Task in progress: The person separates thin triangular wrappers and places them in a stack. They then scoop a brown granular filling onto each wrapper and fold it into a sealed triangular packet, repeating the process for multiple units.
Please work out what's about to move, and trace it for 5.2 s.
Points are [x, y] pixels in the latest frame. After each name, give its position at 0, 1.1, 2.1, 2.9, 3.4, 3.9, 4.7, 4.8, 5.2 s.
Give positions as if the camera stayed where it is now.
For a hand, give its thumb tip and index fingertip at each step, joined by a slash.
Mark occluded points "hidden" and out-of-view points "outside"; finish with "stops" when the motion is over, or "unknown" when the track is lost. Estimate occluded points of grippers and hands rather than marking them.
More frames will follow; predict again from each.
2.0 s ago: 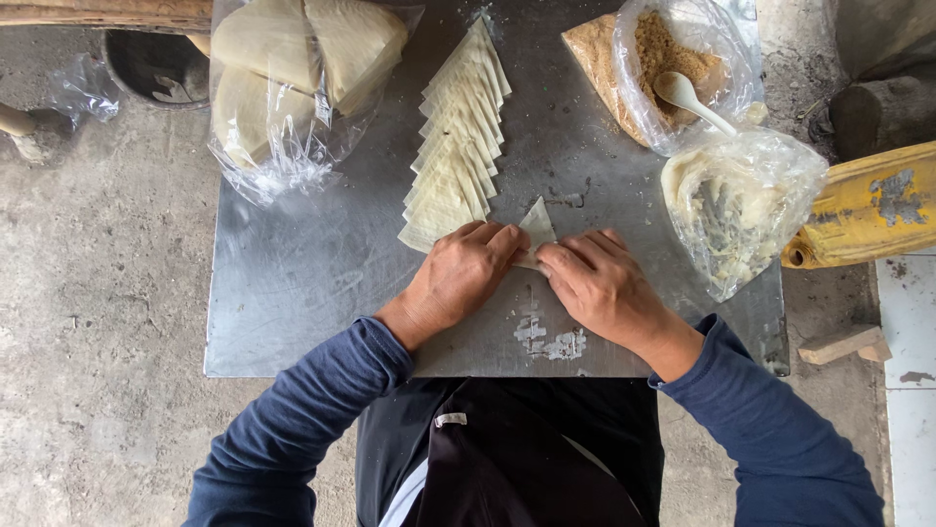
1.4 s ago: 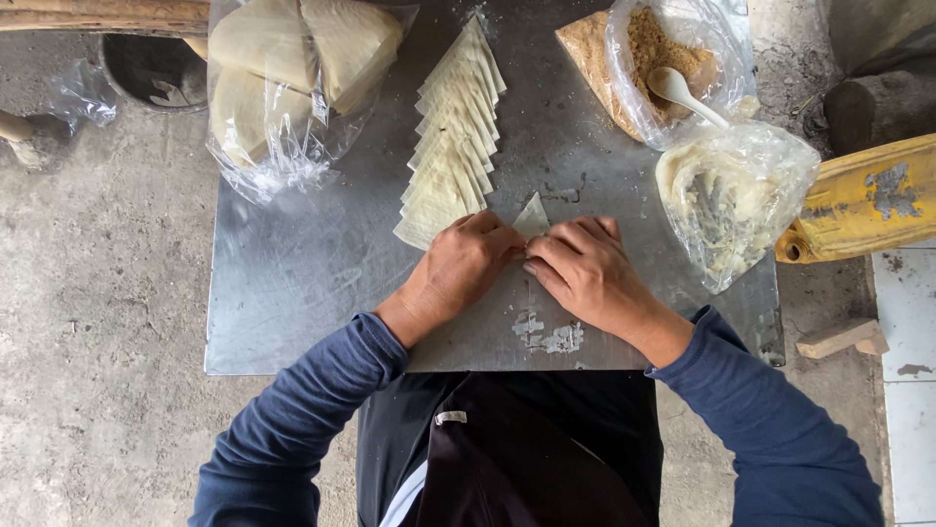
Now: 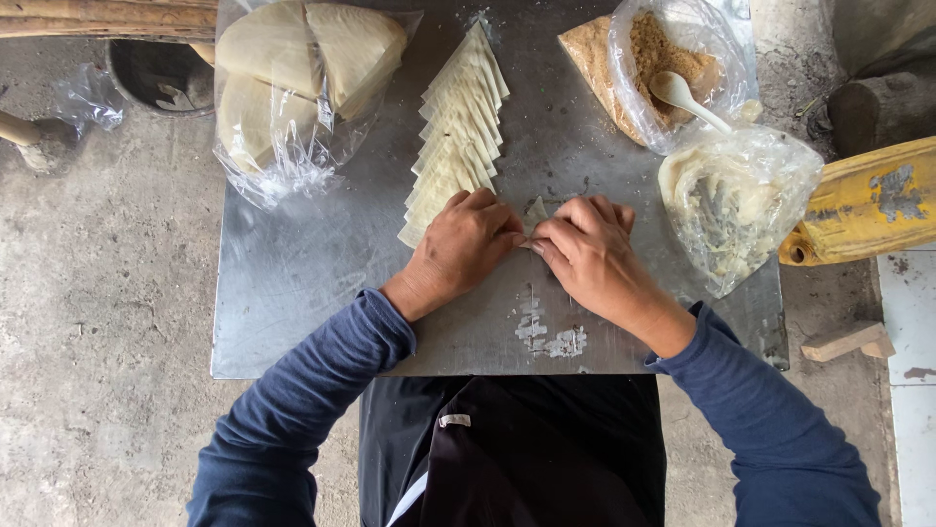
thin triangular pastry wrapper: [532, 230] [536, 220] [531, 210] [538, 199] [553, 253] [524, 434] hidden hidden hidden
thin triangular pastry wrapper: [436, 199] [436, 199] [436, 199] [436, 199] [436, 199] [436, 199] [454, 213] [455, 208] [475, 190]
left hand: [521, 239]/[513, 229] [521, 228]/[515, 216] [513, 223]/[523, 201] [515, 211]/[521, 185] [531, 258]/[531, 240] [403, 300]/[388, 276] [424, 221]/[404, 202] [431, 209]/[411, 189] [444, 199]/[429, 183]
right hand: [533, 250]/[538, 242] [541, 239]/[543, 231] [531, 241]/[536, 201] [551, 219]/[547, 196] [544, 265]/[548, 236] [531, 443]/[532, 428] [516, 478]/[509, 443] [503, 393]/[510, 360] [479, 205]/[485, 192]

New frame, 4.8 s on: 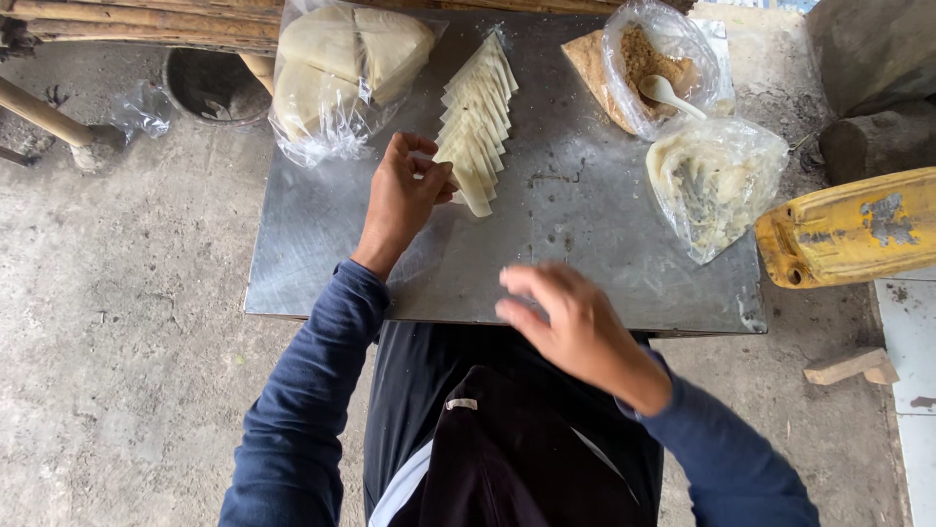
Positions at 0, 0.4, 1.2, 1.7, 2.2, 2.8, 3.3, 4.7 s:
thin triangular pastry wrapper: [468, 184] [487, 171] [536, 200] [543, 212] stops
white plastic spoon: [668, 97] [668, 97] [668, 97] [674, 95] [683, 84] [680, 99] [589, 190] [551, 201]
left hand: [448, 164]/[432, 149] [460, 156]/[447, 146] [517, 181]/[511, 181] [523, 203]/[519, 189] [524, 203]/[517, 195] [522, 204]/[515, 192] [516, 201]/[513, 188] [506, 194]/[510, 182]
right hand: [501, 311]/[509, 283] [489, 167]/[494, 158] [523, 225]/[527, 201] [690, 113]/[698, 108] [706, 92]/[702, 92] [705, 107]/[696, 107] [624, 191]/[621, 187] [592, 218]/[581, 208]

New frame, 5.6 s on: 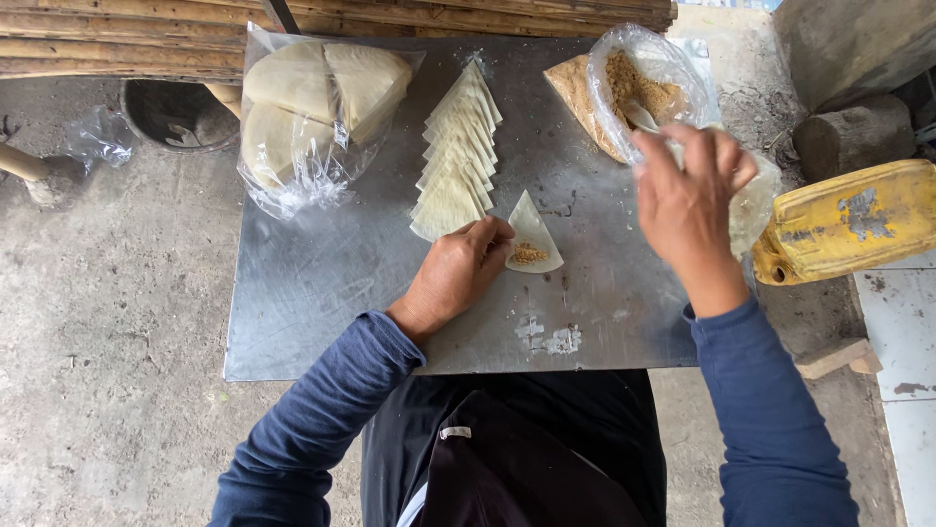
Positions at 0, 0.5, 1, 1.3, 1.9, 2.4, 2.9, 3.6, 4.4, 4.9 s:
thin triangular pastry wrapper: [531, 240] [529, 234] [527, 234] [527, 227] [526, 226] [527, 224] [527, 225] [527, 220] stops
left hand: [508, 248]/[507, 235] [514, 253]/[510, 241] [516, 258]/[515, 245] [516, 260]/[517, 244] [516, 259]/[516, 243] [515, 262]/[516, 245] [519, 265]/[519, 242] [508, 246]/[516, 233] [514, 239]/[512, 230] [514, 234]/[509, 224]
right hand: [639, 170]/[638, 149] [562, 263]/[549, 248] [551, 257]/[536, 251] [527, 264]/[532, 248] [538, 272]/[536, 247] [536, 274]/[533, 254] [538, 255]/[535, 243] [539, 238]/[535, 230] [532, 248]/[531, 235] [527, 243]/[528, 231]

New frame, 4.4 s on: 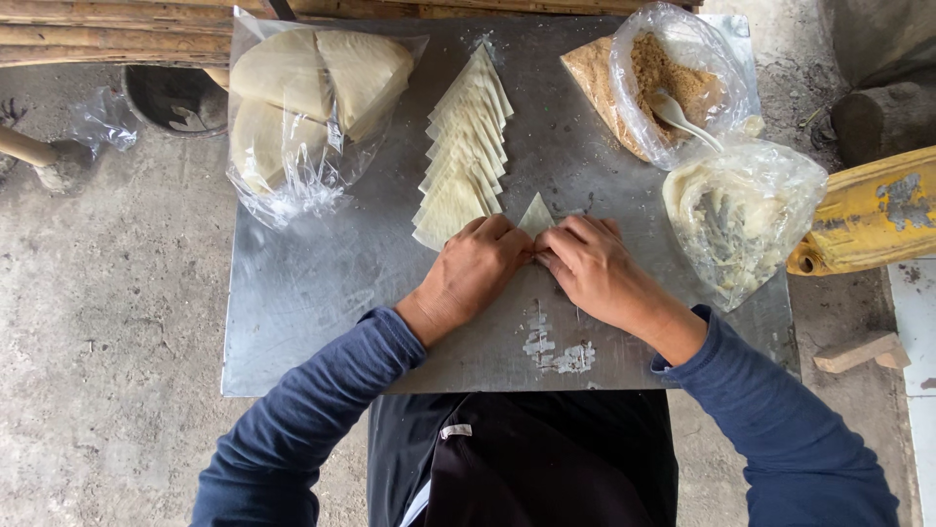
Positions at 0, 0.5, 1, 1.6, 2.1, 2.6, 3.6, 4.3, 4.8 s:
thin triangular pastry wrapper: [535, 231] [536, 230] [535, 228] [534, 225] [534, 223] [531, 220] [527, 213] [556, 273] hidden
left hand: [523, 255]/[522, 244] [524, 248]/[518, 237] [526, 250]/[517, 236] [524, 246]/[515, 228] [521, 230]/[515, 219] [522, 229]/[515, 212] [506, 234]/[518, 200] [449, 237]/[440, 216] [429, 258]/[412, 254]
right hand: [543, 263]/[542, 249] [538, 258]/[539, 246] [538, 251]/[540, 240] [543, 245]/[545, 224] [541, 238]/[540, 226] [543, 231]/[541, 210] [524, 238]/[532, 185] [579, 283]/[579, 265] [543, 374]/[546, 356]

